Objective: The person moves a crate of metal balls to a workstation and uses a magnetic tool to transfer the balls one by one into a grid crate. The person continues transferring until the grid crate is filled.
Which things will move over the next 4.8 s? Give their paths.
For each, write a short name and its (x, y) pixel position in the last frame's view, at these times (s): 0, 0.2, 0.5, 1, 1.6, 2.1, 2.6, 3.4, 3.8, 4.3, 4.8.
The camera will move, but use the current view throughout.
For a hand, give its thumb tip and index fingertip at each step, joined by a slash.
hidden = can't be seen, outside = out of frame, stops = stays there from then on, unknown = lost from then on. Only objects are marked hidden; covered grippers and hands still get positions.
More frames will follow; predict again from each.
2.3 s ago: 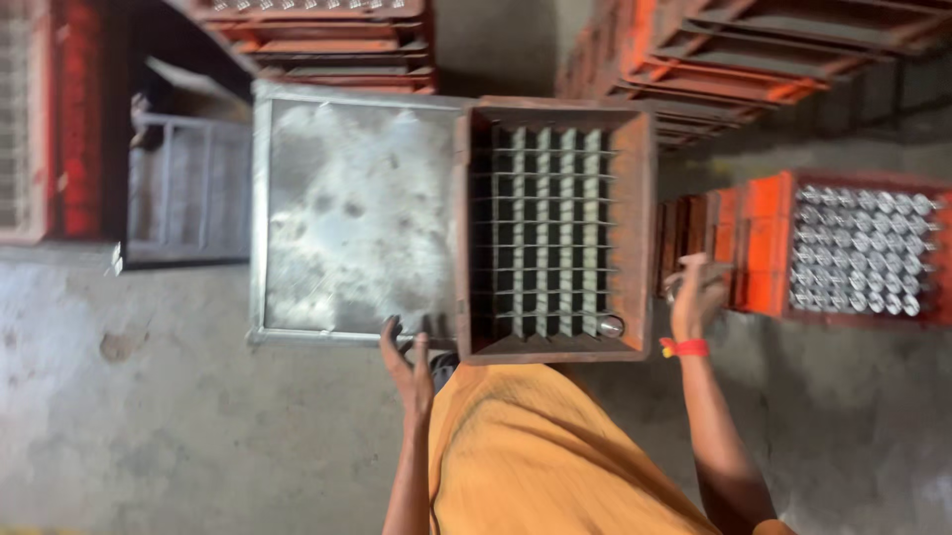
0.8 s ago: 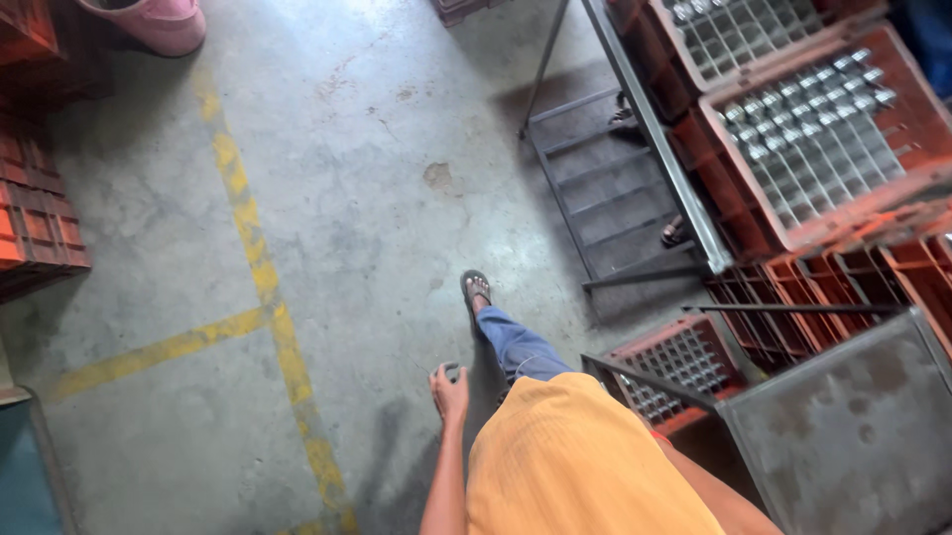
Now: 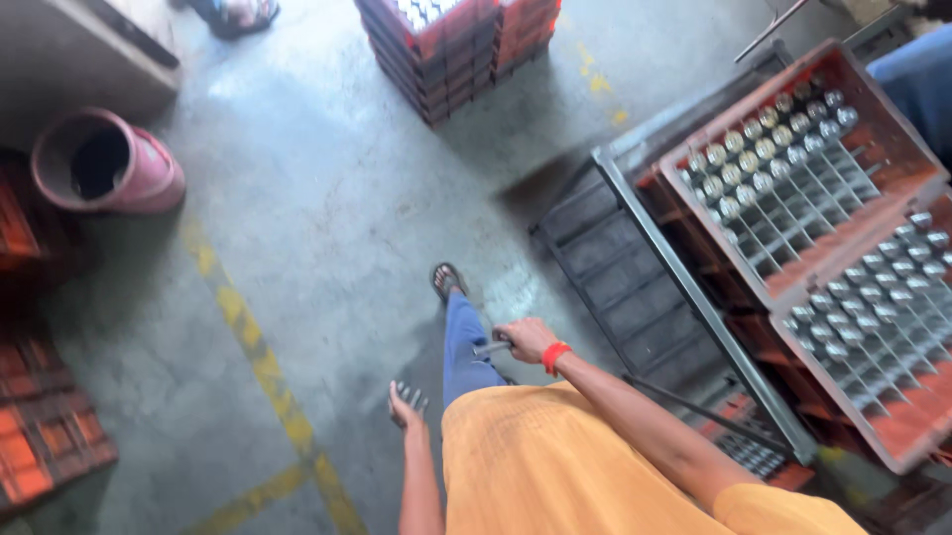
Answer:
red crate of metal cylinders: (424, 7) (424, 7) (424, 7) (424, 7) (423, 22) (418, 46) (399, 91) (358, 89) (358, 189) (442, 357) (576, 492)
metal tool with long handle: (494, 346) (489, 259) (483, 186) (475, 77) (476, 39) (444, 92) (389, 148) (378, 246) (372, 303) (371, 462) outside
left hand: (383, 366)/(395, 367) (392, 241)/(417, 245) (465, 170)/(447, 159) (318, 246)/(305, 262) (307, 185)/(298, 190) (331, 88)/(329, 87) outside outside (371, 84)/(371, 87) (523, 280)/(528, 264) (674, 467)/(670, 451)
right hand: (494, 336)/(483, 329) (455, 260)/(455, 273) (468, 195)/(477, 214) (468, 37)/(462, 70) (447, 15)/(460, 36) (429, 69)/(430, 91) (377, 124)/(374, 142) (374, 165)/(368, 180) (354, 278)/(357, 289) (390, 432)/(387, 444) (488, 522)/(480, 523)

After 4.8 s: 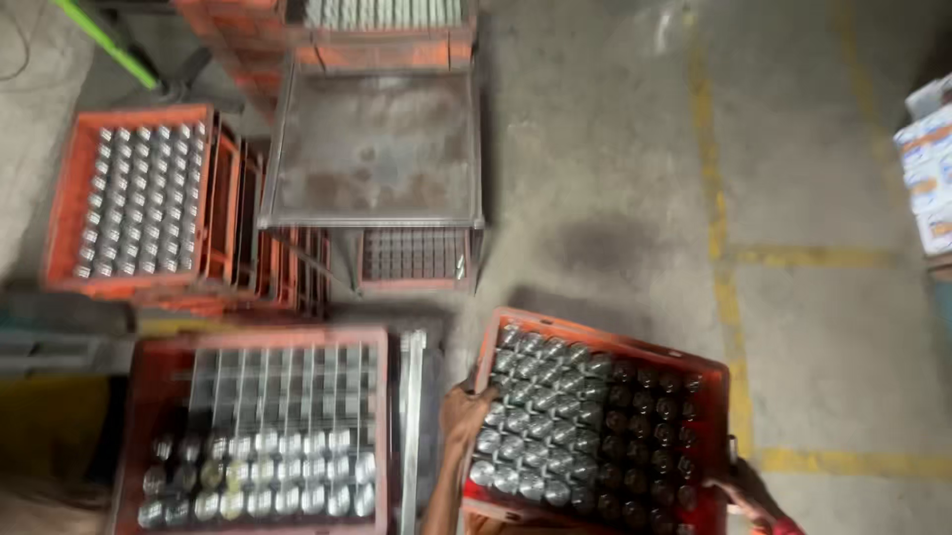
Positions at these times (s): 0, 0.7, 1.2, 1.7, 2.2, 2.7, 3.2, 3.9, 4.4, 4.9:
red crate of metal cylinders: (595, 428) (464, 191) (392, 142) (375, 137) (364, 122) stops
metal tool with long handle: (733, 456) (592, 275) (507, 166) (485, 159) (547, 36) (500, 3) (489, 2) outside outside outside
shiny metal cylinder: hidden (537, 131) (467, 71) (451, 68) (442, 49) stops
shiny metal cylinder: hidden (517, 131) (448, 75) (433, 72) (424, 52) stops
shiny metal cylinder: hidden (497, 132) (430, 78) (414, 78) (406, 57) stops
shiny metal cylinder: hidden (477, 132) (412, 80) (396, 81) (387, 58) stops
shiny metal cylinder: hidden (454, 129) (392, 77) (376, 77) (364, 51) stops
left hand: (495, 389)/(481, 386) (378, 179)/(359, 208) (310, 136)/(293, 177) (297, 149)/(268, 185) (236, 144)/(219, 177) (399, 18)/(337, 43) (412, 47)/(361, 63) (456, 87)/(441, 99) (439, 102)/(424, 111) (451, 100)/(432, 95)
right hand: (688, 456)/(691, 451) (551, 215)/(555, 223) (486, 180)/(490, 184) (472, 162)/(473, 161) (523, 44)/(531, 56) (475, 5)/(486, 25) (472, 10)/(483, 25) outside outside outside

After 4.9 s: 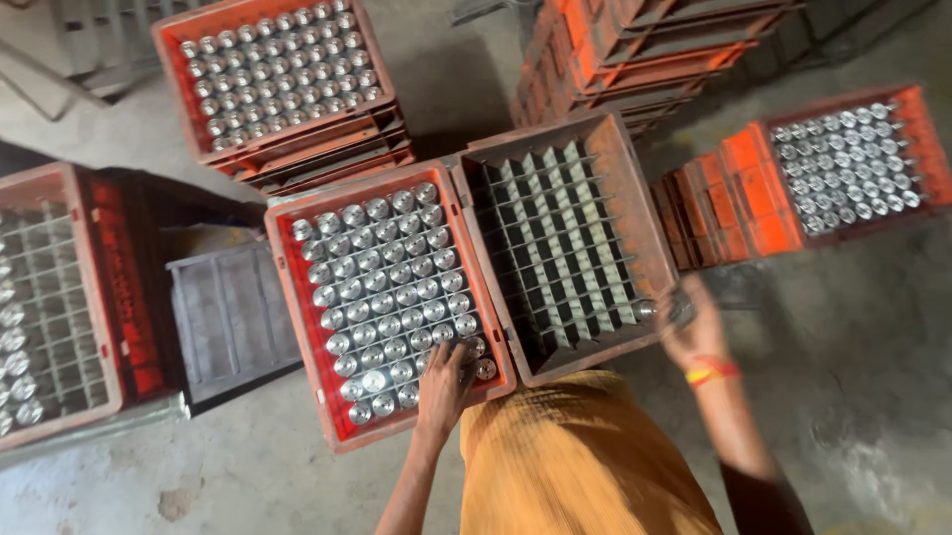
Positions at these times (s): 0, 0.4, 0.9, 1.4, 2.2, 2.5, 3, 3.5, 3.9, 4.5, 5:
metal tool with long handle: (678, 309) (621, 378) (617, 360) (622, 303) (605, 331) (598, 335) (598, 333) (628, 301) (614, 317) (592, 327) (602, 331)
shiny metal cylinder: (485, 369) (485, 369) (484, 375) (569, 347) (582, 371) (577, 370) (575, 370) (534, 350) stops
shiny metal cylinder: (476, 346) (476, 346) (476, 346) (476, 346) (476, 346) (476, 346) (476, 346) (476, 346) (476, 346) (452, 376) (577, 366)
left hand: (475, 364)/(473, 343) (479, 388)/(491, 360) (486, 398)/(483, 370) (573, 350)/(563, 340) (598, 385)/(584, 366) (596, 386)/(582, 365) (598, 384)/(575, 360) (525, 392)/(532, 363) (468, 375)/(446, 356) (469, 362)/(466, 360) (600, 371)/(575, 363)
right hand: (694, 277)/(681, 283) (621, 383)/(607, 365) (605, 384)/(595, 359) (615, 334)/(603, 307) (606, 371)/(583, 334) (595, 375)/(577, 338) (600, 368)/(583, 336) (620, 321)/(616, 302) (607, 342)/(601, 321) (585, 355)/(578, 331) (601, 365)/(587, 335)

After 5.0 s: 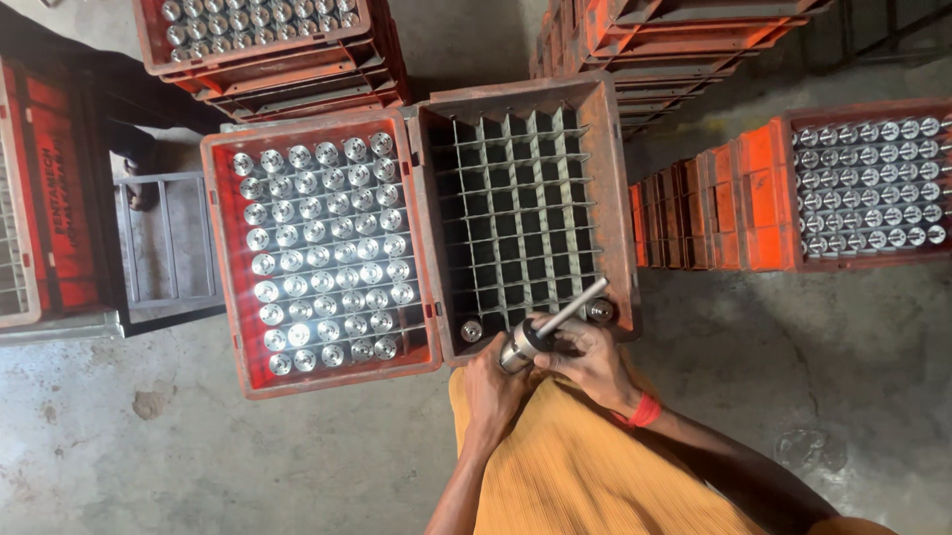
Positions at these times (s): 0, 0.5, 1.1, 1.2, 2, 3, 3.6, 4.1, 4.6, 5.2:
metal tool with long handle: (549, 324) (573, 291) (568, 309) (559, 311) (548, 300) (584, 291) (559, 312) (549, 303) (565, 302) (596, 295)
shiny metal cylinder: (515, 355) (499, 345) (500, 322) stops
shiny metal cylinder: (402, 293) (402, 293) (402, 293) (402, 293) (495, 332) (526, 316) stops
shiny metal cylinder: (399, 269) (399, 269) (399, 269) (399, 269) (399, 269) (399, 269) (379, 279) (505, 334) (540, 338) (546, 312)
left hand: (540, 364)/(516, 351) (521, 361)/(491, 339) (414, 322)/(406, 305) (411, 303)/(389, 283) (503, 340)/(495, 325) (504, 362)/(498, 350) (400, 292)/(372, 279) (523, 341)/(509, 332) (567, 349)/(551, 327) (500, 357)/(499, 342)
right hand: (539, 359)/(533, 325) (563, 317)/(560, 290) (551, 332)/(552, 311) (545, 334)/(546, 311) (535, 332)/(532, 299) (568, 314)/(571, 293) (545, 338)/(546, 314) (539, 336)/(535, 302) (565, 335)/(553, 306) (581, 317)/(582, 298)

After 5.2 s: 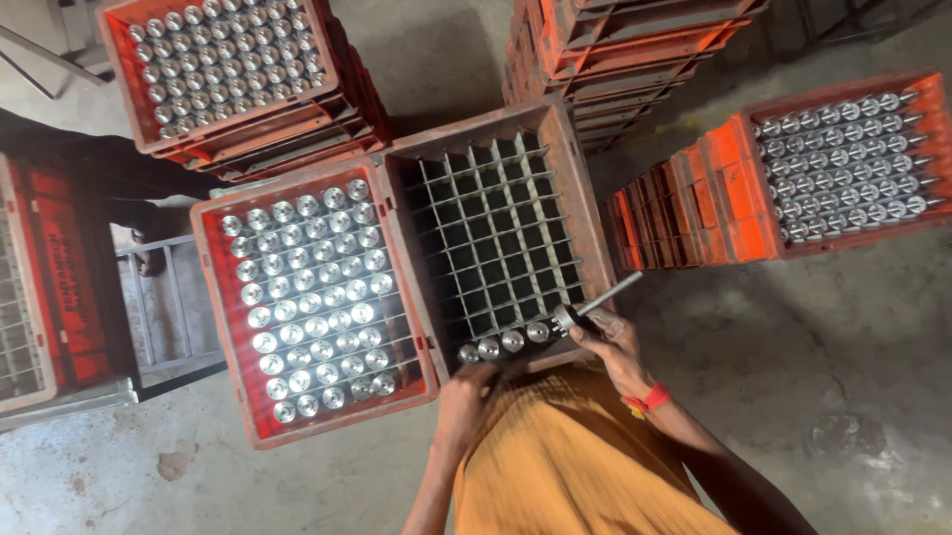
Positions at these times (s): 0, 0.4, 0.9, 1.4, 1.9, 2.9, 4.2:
metal tool with long handle: (585, 308) (560, 319) (551, 337) (555, 323) (600, 288) (568, 318) (530, 333)
shiny metal cylinder: (381, 282) (381, 282) (378, 334) (522, 351) (544, 341) hidden (565, 320)
shiny metal cylinder: hidden hidden hidden hidden hidden (260, 248) (506, 365)
left hand: (497, 381)/(494, 367) (397, 291)/(373, 274) (406, 322)/(396, 314) (535, 357)/(522, 343) (552, 353)/(535, 333) (298, 285)/(261, 293) (532, 374)/(513, 355)
right hand: (572, 332)/(572, 312) (547, 345)/(546, 325) (541, 361)/(542, 343) (545, 355)/(540, 321) (588, 314)/(586, 294) (552, 342)/(554, 321) (528, 368)/(517, 336)

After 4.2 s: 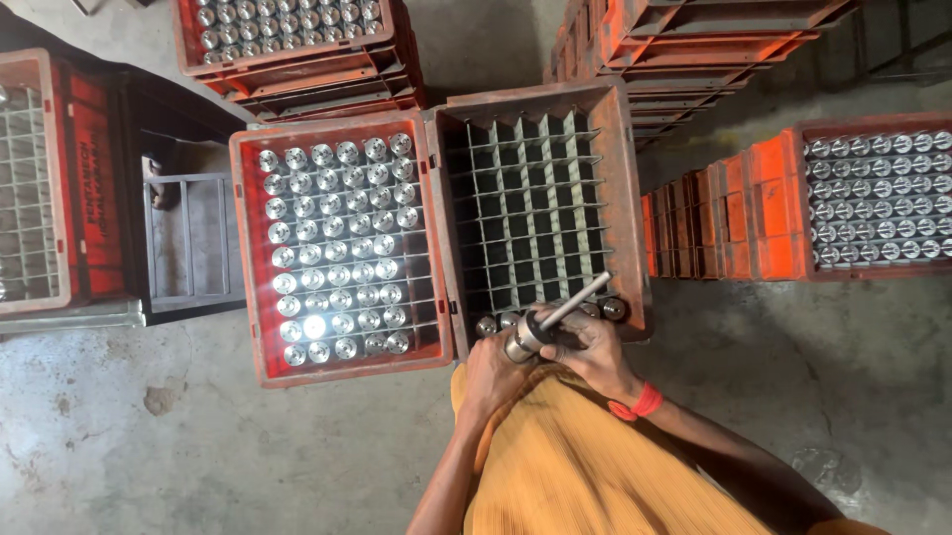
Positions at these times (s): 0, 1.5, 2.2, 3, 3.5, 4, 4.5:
metal tool with long handle: (552, 317) (632, 261) (592, 286) (583, 301) (563, 402) (483, 367) hidden
shiny metal cylinder: (519, 346) (453, 353) (84, 290) (404, 340) (540, 439) (479, 379) (421, 296)
left hand: (544, 359)/(527, 337) (425, 338)/(458, 342) (72, 248)/(80, 258) (382, 355)/(418, 338) (560, 445)/(517, 419) (508, 444)/(477, 457) (528, 443)/(493, 459)
right hand: (545, 351)/(538, 318) (637, 282)/(627, 264) (587, 297)/(576, 288) (591, 311)/(574, 307) (559, 434)/(537, 409) (468, 380)/(478, 358) (409, 294)/(418, 282)

